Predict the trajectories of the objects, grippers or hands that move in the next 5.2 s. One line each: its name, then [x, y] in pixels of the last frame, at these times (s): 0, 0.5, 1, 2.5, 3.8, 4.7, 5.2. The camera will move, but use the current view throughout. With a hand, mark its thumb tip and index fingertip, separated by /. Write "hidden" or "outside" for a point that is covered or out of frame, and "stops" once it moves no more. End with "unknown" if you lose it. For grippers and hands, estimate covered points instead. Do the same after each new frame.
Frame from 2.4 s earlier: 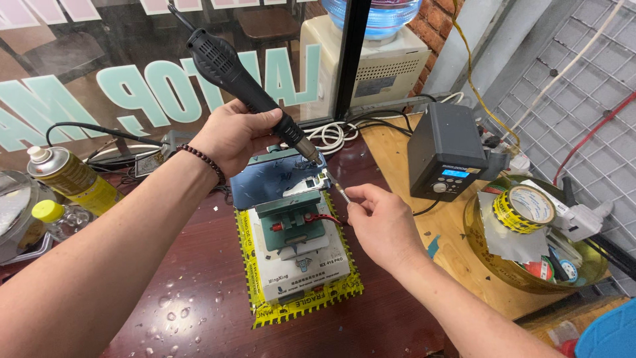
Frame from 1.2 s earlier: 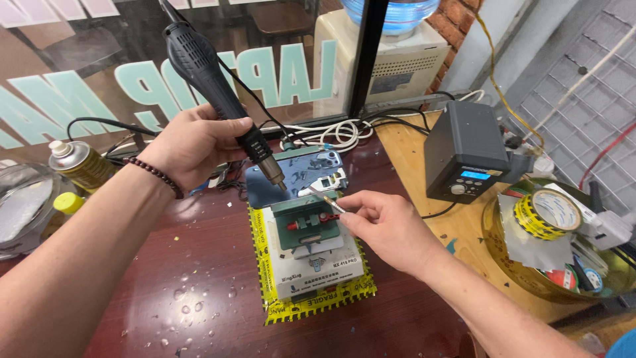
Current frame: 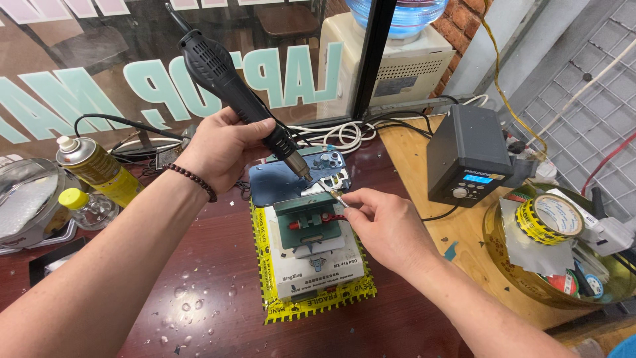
black hot air gun: [240, 97] [246, 97] [256, 92] [241, 95] [251, 92] [237, 91] [214, 106]
left hand: [268, 121]/[268, 117] [273, 120]/[271, 115] [284, 116]/[282, 113] [269, 121]/[270, 116] [279, 118]/[279, 115] [263, 117]/[265, 114] [241, 127]/[241, 126]
right hand: [350, 212]/[345, 201] [341, 214]/[338, 201] [347, 207]/[345, 197] [343, 205]/[342, 197] [348, 206]/[347, 200] [344, 208]/[343, 199] [336, 210]/[334, 198]

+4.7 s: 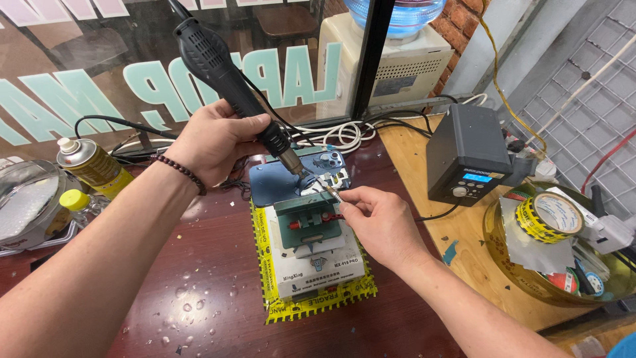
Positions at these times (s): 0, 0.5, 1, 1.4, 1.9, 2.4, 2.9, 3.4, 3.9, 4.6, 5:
black hot air gun: [237, 92] [214, 107] [226, 102] [238, 103] [236, 104] [234, 104] [235, 104] [219, 103] [220, 103] [236, 105] [234, 100]
left hand: [263, 117]/[264, 114] [241, 128]/[240, 126] [250, 124]/[253, 120] [264, 126]/[266, 121] [263, 127]/[266, 121] [262, 128]/[262, 126] [261, 127]/[263, 123] [246, 123]/[246, 122] [246, 122]/[247, 119] [261, 126]/[265, 121] [262, 124]/[263, 119]
right hand: [344, 207]/[343, 199] [336, 210]/[334, 198] [340, 211]/[336, 198] [341, 213]/[337, 199] [337, 214]/[331, 203] [335, 216]/[329, 205] [336, 219]/[330, 208] [354, 214]/[349, 203] [349, 210]/[346, 200] stops

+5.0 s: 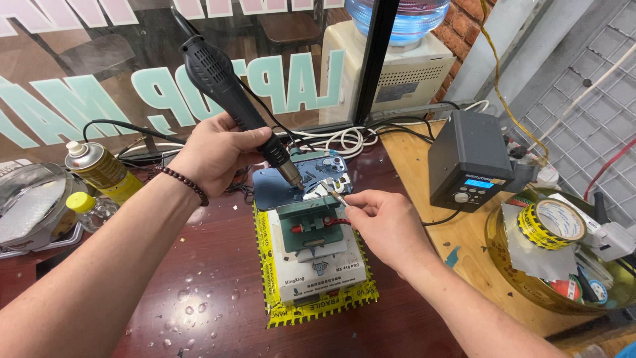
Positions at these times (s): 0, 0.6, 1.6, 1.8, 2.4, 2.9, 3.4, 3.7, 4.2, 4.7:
black hot air gun: [238, 105] [242, 104] [214, 98] [203, 101] [251, 94] [268, 90] [263, 91] [254, 92] [253, 93] [243, 96]
thin metal scraper knife: [340, 199] [335, 201] [316, 218] [339, 198] stops
left hand: [265, 129]/[267, 124] [267, 130]/[269, 126] [242, 121]/[242, 120] [226, 123]/[228, 119] [277, 114]/[275, 112] [291, 116]/[289, 112] [287, 113]/[285, 113] [278, 113]/[277, 114] [276, 115]/[275, 115] [267, 117]/[267, 114]
right hand: [351, 212]/[348, 203] [344, 214]/[340, 203] [330, 232]/[322, 217] [346, 211]/[340, 196] [352, 211]/[349, 201] [346, 211]/[342, 204] [346, 213]/[341, 205] [349, 213]/[342, 204] [345, 214]/[341, 204] [350, 217]/[346, 205]

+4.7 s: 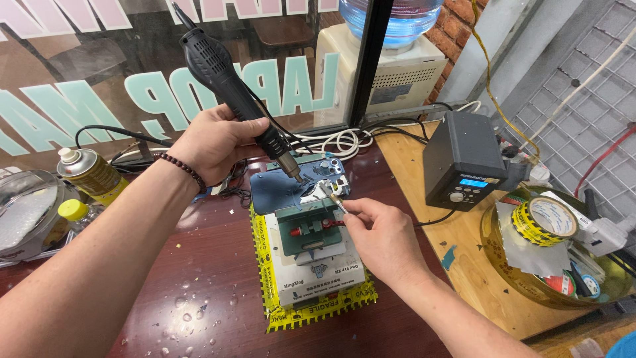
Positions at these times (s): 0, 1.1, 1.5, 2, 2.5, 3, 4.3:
black hot air gun: [238, 99] [250, 103] [246, 104] [252, 96] [258, 99] stops
left hand: [263, 121]/[263, 118] [275, 127]/[276, 123] [270, 125]/[271, 122] [276, 117]/[275, 116] [283, 120]/[279, 116] stops
right hand: [348, 219]/[344, 207] [343, 216]/[339, 207] [338, 218]/[334, 208] [346, 210]/[345, 203] [344, 208]/[342, 201] stops

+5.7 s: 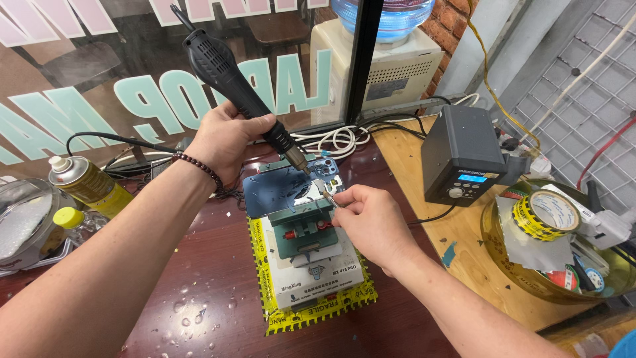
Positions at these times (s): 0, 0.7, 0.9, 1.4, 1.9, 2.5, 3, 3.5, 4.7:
left hand: [271, 119]/[266, 115] [276, 118]/[272, 107] [277, 120]/[272, 110] [279, 119]/[274, 110] [282, 117]/[277, 108] [263, 118]/[259, 112] [264, 122]/[261, 115] stops

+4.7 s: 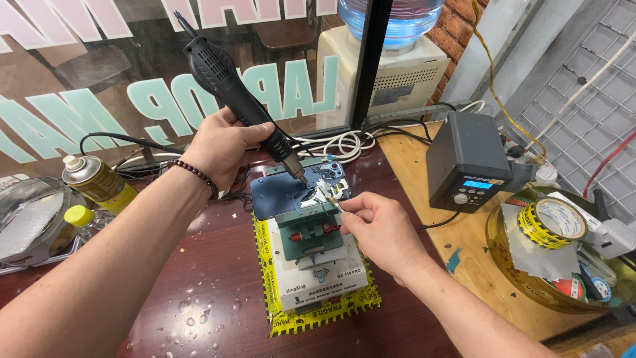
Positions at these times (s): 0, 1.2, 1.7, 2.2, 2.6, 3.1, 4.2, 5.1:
black hot air gun: [242, 104] [251, 106] [249, 105] [238, 109] [231, 107] [230, 107] [224, 109] [215, 111]
left hand: [268, 125]/[266, 120] [277, 125]/[274, 120] [274, 126]/[271, 120] [263, 128]/[261, 123] [257, 125]/[256, 121] [257, 124]/[256, 119] [250, 128]/[248, 123] [243, 129]/[238, 125]
right hand: [345, 217]/[340, 213] [343, 213]/[341, 214] [345, 213]/[341, 212] [339, 210]/[338, 214] [333, 212]/[338, 220] [333, 215]/[338, 221] [334, 212]/[336, 218] [333, 209]/[336, 215]

